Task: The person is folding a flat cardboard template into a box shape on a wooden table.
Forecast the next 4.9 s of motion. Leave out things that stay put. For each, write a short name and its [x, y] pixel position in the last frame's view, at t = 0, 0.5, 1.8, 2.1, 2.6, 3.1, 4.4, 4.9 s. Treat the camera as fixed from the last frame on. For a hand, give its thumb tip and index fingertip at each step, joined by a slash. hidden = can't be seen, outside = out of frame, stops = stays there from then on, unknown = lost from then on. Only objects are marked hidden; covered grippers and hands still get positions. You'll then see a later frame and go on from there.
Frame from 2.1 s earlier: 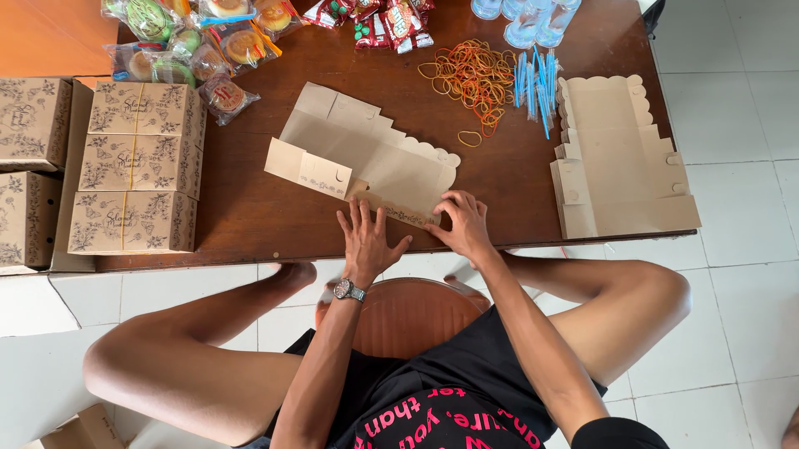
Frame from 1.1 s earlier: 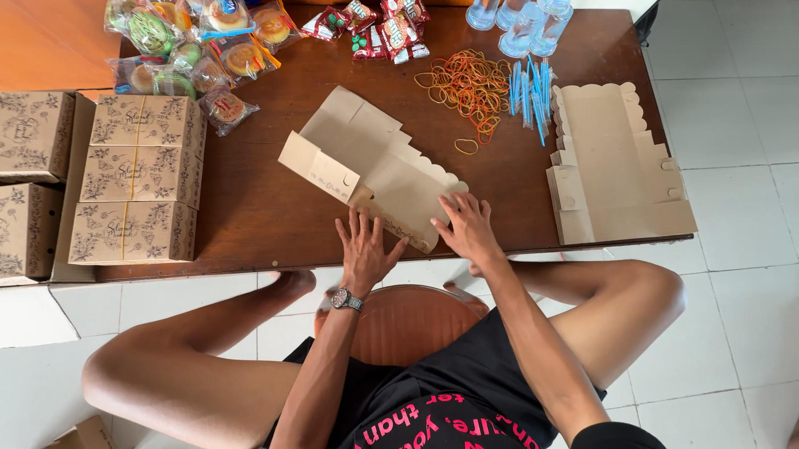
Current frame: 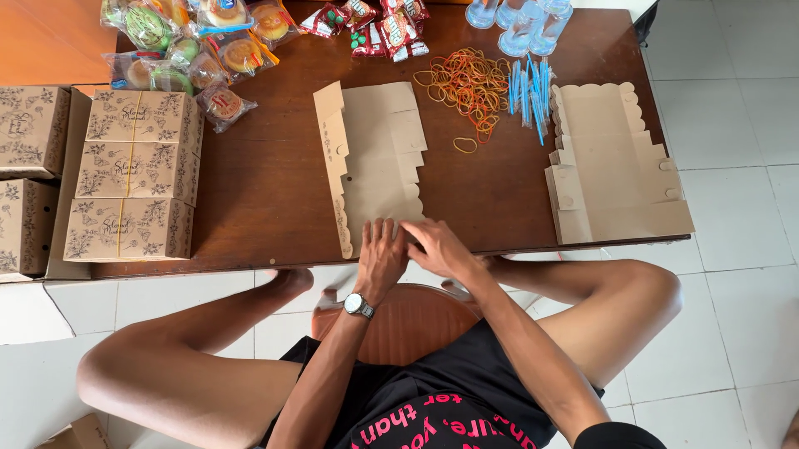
brown cardboard box template: [377, 167] [376, 170] [405, 182] [426, 192] [436, 198] stops
left hand: [404, 248]/[401, 230] [411, 252]/[386, 236] [373, 253]/[369, 223] [373, 243]/[368, 215] [356, 237]/[359, 217] [351, 223]/[349, 218] [352, 223]/[353, 221] [358, 233]/[354, 220]

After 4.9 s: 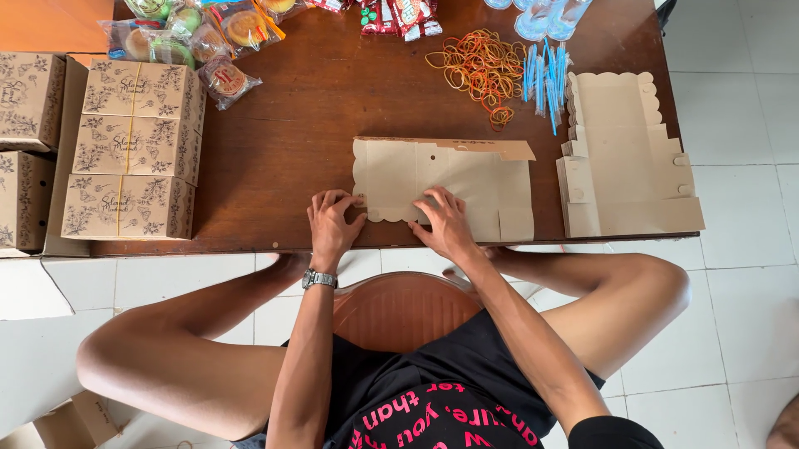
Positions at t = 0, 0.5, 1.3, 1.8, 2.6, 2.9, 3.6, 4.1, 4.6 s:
left hand: [363, 218]/[360, 205] [359, 213]/[360, 205] [371, 208]/[361, 206] [371, 207]/[367, 195] [371, 208]/[370, 203] [372, 209]/[371, 204] [375, 210]/[370, 203] [368, 208]/[370, 202] [377, 207]/[370, 202]
right hand: [411, 224]/[415, 205] [411, 224]/[416, 206] [411, 207]/[418, 205] [411, 203]/[421, 200] [411, 202]/[420, 195] [410, 201]/[411, 201] [395, 207]/[404, 201] [392, 207]/[401, 201] [407, 204]/[401, 197]

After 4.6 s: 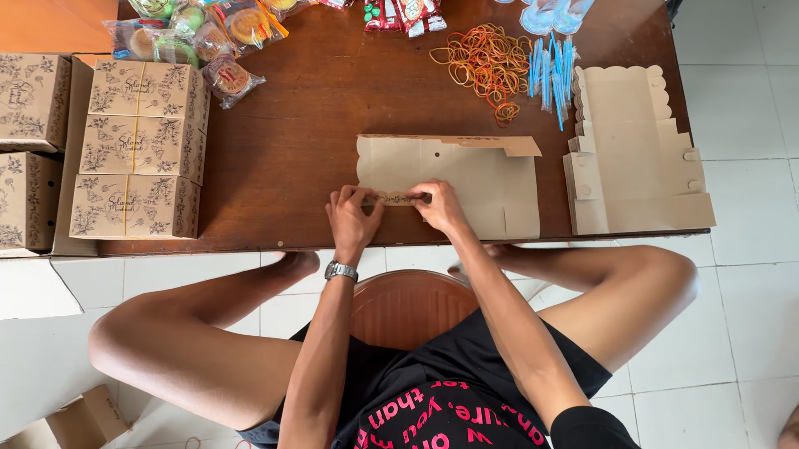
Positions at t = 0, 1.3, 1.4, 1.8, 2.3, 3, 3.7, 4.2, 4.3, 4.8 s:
left hand: [382, 204]/[375, 199] [375, 204]/[374, 199] [374, 204]/[374, 199] [374, 205]/[374, 199] [371, 204]/[378, 200] [416, 218]/[413, 204] [416, 205]/[407, 208] [410, 218]/[421, 206] stops
right hand: [411, 202]/[406, 194] [416, 202]/[410, 193] [420, 200]/[412, 191] [418, 204]/[415, 187] [450, 198]/[443, 186] [460, 215]/[461, 192] [448, 200]/[464, 190] [444, 199]/[465, 191] [445, 199]/[465, 191] [432, 205]/[464, 189]

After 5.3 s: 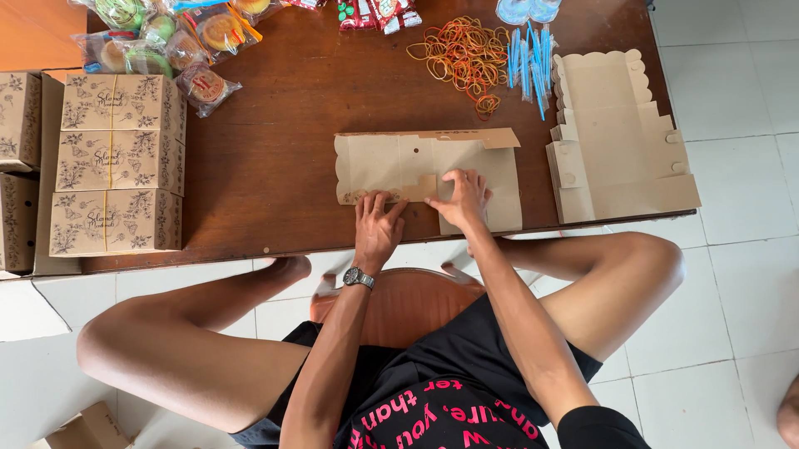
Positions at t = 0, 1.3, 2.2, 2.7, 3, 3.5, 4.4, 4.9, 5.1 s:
brown cardboard box template: [427, 173] [427, 173] [387, 176] stops
left hand: [396, 218]/[405, 203] [409, 214]/[404, 202] [387, 220]/[395, 209] [404, 234]/[392, 214] [405, 239]/[394, 208] [405, 228]/[392, 205] [402, 222]/[399, 204] stops
right hand: [429, 202]/[446, 182] [436, 202]/[446, 182] [452, 207]/[446, 188] [451, 207]/[447, 187] [450, 210]/[446, 187] [455, 213]/[446, 188] [439, 194]/[453, 180] [433, 198]/[444, 189] [432, 198]/[443, 189]

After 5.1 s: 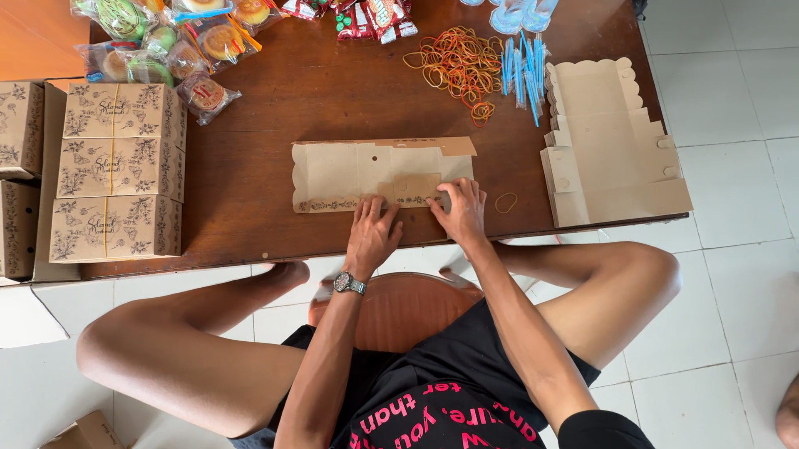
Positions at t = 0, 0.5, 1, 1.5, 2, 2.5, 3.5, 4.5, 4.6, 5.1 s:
brown cardboard box template: [385, 176] [385, 175] [383, 175] [384, 175] [383, 176] [384, 176] [386, 175] [348, 176] stops
left hand: [399, 224]/[397, 208] [399, 224]/[397, 207] [399, 222]/[398, 207] [399, 222]/[397, 208] [422, 225]/[416, 208] [411, 221]/[405, 208] [403, 222]/[398, 209] [406, 224]/[402, 206] stops
right hand: [429, 201]/[441, 192] [416, 207]/[441, 191] [431, 206]/[440, 191] [442, 205]/[441, 189] [441, 205]/[440, 190] [441, 204]/[440, 190] [446, 205]/[443, 189] [442, 218]/[441, 201] [447, 219]/[440, 200] [448, 221]/[440, 197]

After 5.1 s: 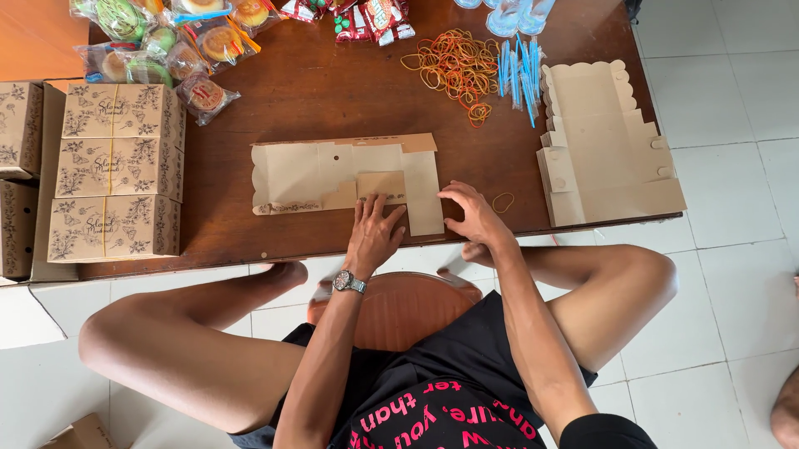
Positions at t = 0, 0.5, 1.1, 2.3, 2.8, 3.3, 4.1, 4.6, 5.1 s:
left hand: [401, 230]/[402, 211] [401, 229]/[403, 210] [402, 229]/[404, 210] [409, 225]/[409, 203] [409, 225]/[408, 203] [419, 223]/[419, 200] [405, 218]/[405, 204] [405, 220]/[405, 205] [406, 215]/[395, 208]
right hand: [445, 221]/[437, 197] [439, 212]/[439, 197] [431, 195]/[443, 180] [415, 201]/[436, 190] [432, 200]/[439, 183] [440, 199]/[441, 185] [441, 199]/[442, 186] [440, 194]/[442, 180] [438, 191]/[438, 201]

